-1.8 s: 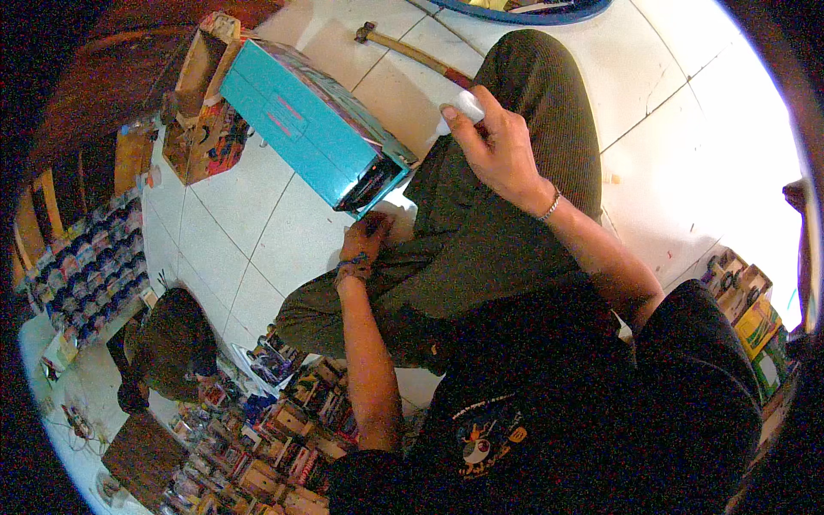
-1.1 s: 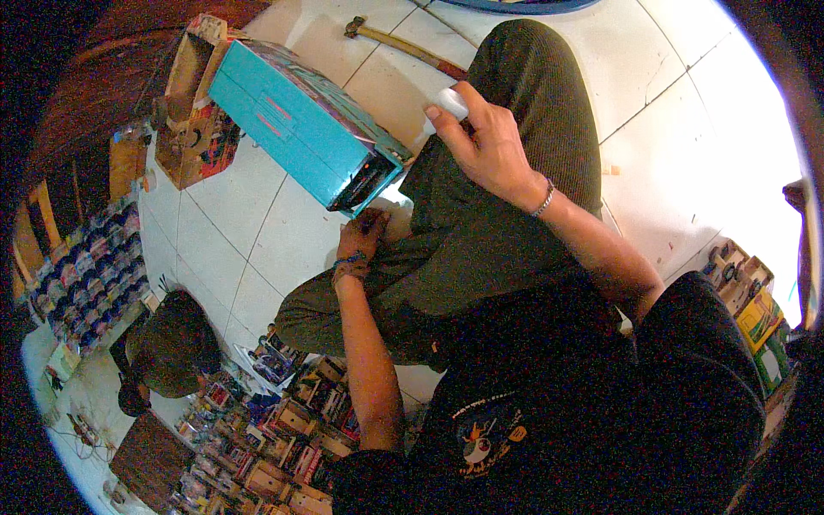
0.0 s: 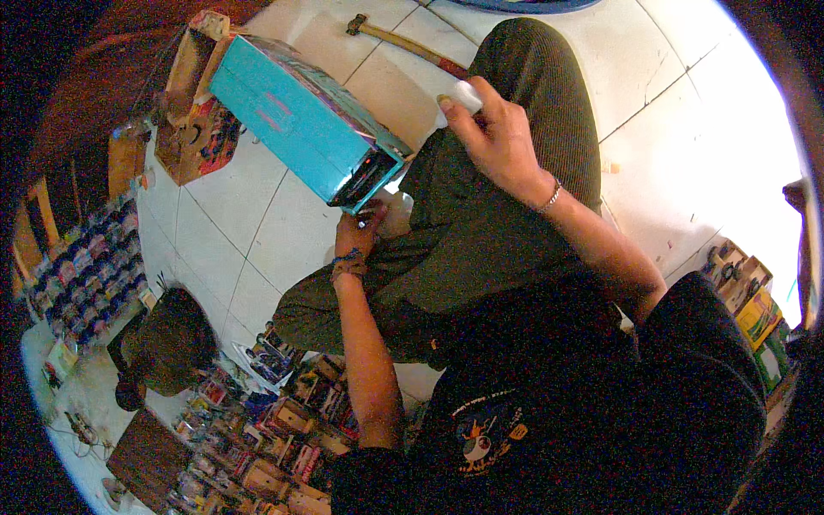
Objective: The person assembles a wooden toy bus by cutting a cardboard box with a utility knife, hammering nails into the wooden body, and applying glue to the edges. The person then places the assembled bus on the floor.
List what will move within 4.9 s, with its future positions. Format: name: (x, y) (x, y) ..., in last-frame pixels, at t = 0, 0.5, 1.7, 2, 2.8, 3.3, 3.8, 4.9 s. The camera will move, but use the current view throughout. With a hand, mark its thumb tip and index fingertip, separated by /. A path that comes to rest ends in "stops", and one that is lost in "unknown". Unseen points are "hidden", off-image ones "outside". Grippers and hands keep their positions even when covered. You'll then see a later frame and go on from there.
small white glue bottle: (460, 102) (474, 112) (377, 173) (375, 171) (388, 172) (401, 176) stops
left hand: (383, 208)/(372, 203) (400, 167)/(384, 168) (435, 172)/(422, 161) (439, 169)/(423, 157) stops
right hand: (442, 106)/(460, 101) (444, 112)/(472, 113) (358, 177)/(365, 165) (356, 171)/(355, 155) (365, 171)/(377, 160) (378, 178)/(391, 170) (373, 169)/(385, 161) (379, 172)/(391, 164)

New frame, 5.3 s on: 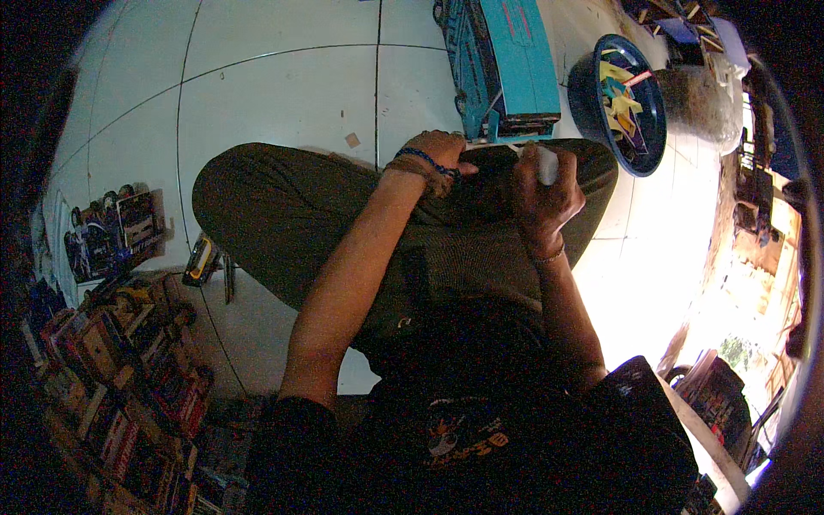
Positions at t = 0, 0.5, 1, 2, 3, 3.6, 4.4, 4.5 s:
turquoise wooden toy bus: (502, 59) (502, 59) (502, 59) (516, 27) hidden (76, 285) (137, 310) (134, 306)
small white glue bottle: (545, 164) (538, 159) (540, 162) (572, 158) (516, 106) (195, 116) (140, 189) (143, 174)
dark purple toy truck: (113, 232) (113, 232) (113, 232) (113, 232) (113, 232) (113, 232) (97, 214) (98, 205)
left hand: (475, 173)/(456, 153) (475, 173)/(455, 150) (446, 160)/(447, 141) (473, 36)/(462, 29) (41, 160)/(52, 148) (88, 373)/(94, 346) (149, 364)/(149, 362) (142, 356)/(143, 360)
right hand: (522, 146)/(540, 153) (517, 144)/(534, 153) (519, 148)/(539, 151) (576, 150)/(572, 153) (512, 115)/(521, 98) (186, 138)/(187, 123) (147, 192)/(135, 189) (145, 183)/(133, 176)

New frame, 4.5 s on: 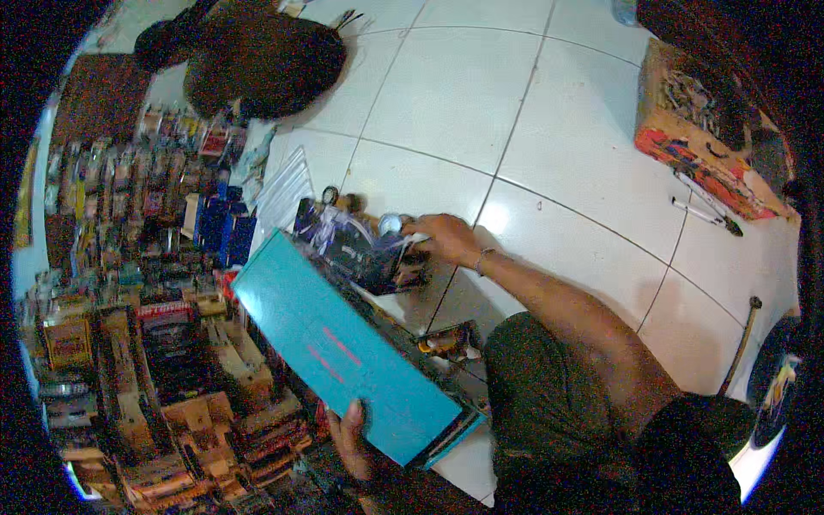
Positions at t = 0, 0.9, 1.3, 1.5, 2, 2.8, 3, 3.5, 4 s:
turquoise wooden toy bus: (354, 348) (352, 252) (354, 245) (354, 250) (350, 275) stops
small white glue bottle: (417, 237) (548, 216) (639, 328) (648, 342) (659, 340) (763, 283) hidden (782, 151) (767, 301)
dark purple toy truck: (363, 245) (386, 207) stops
left hand: (350, 410)/(336, 392) (358, 223)/(322, 252) (360, 215)/(326, 245) (352, 193)/(323, 215) (418, 154)/(399, 145) (386, 173)/(365, 157) (432, 190)/(420, 165) (592, 344)/(581, 315) (549, 358)/(526, 316)
right hand: (416, 247)/(406, 231) (527, 230)/(531, 202) (615, 327)/(625, 302) (630, 342)/(640, 321) (642, 335)/(651, 319) (759, 287)/(764, 275) unknown

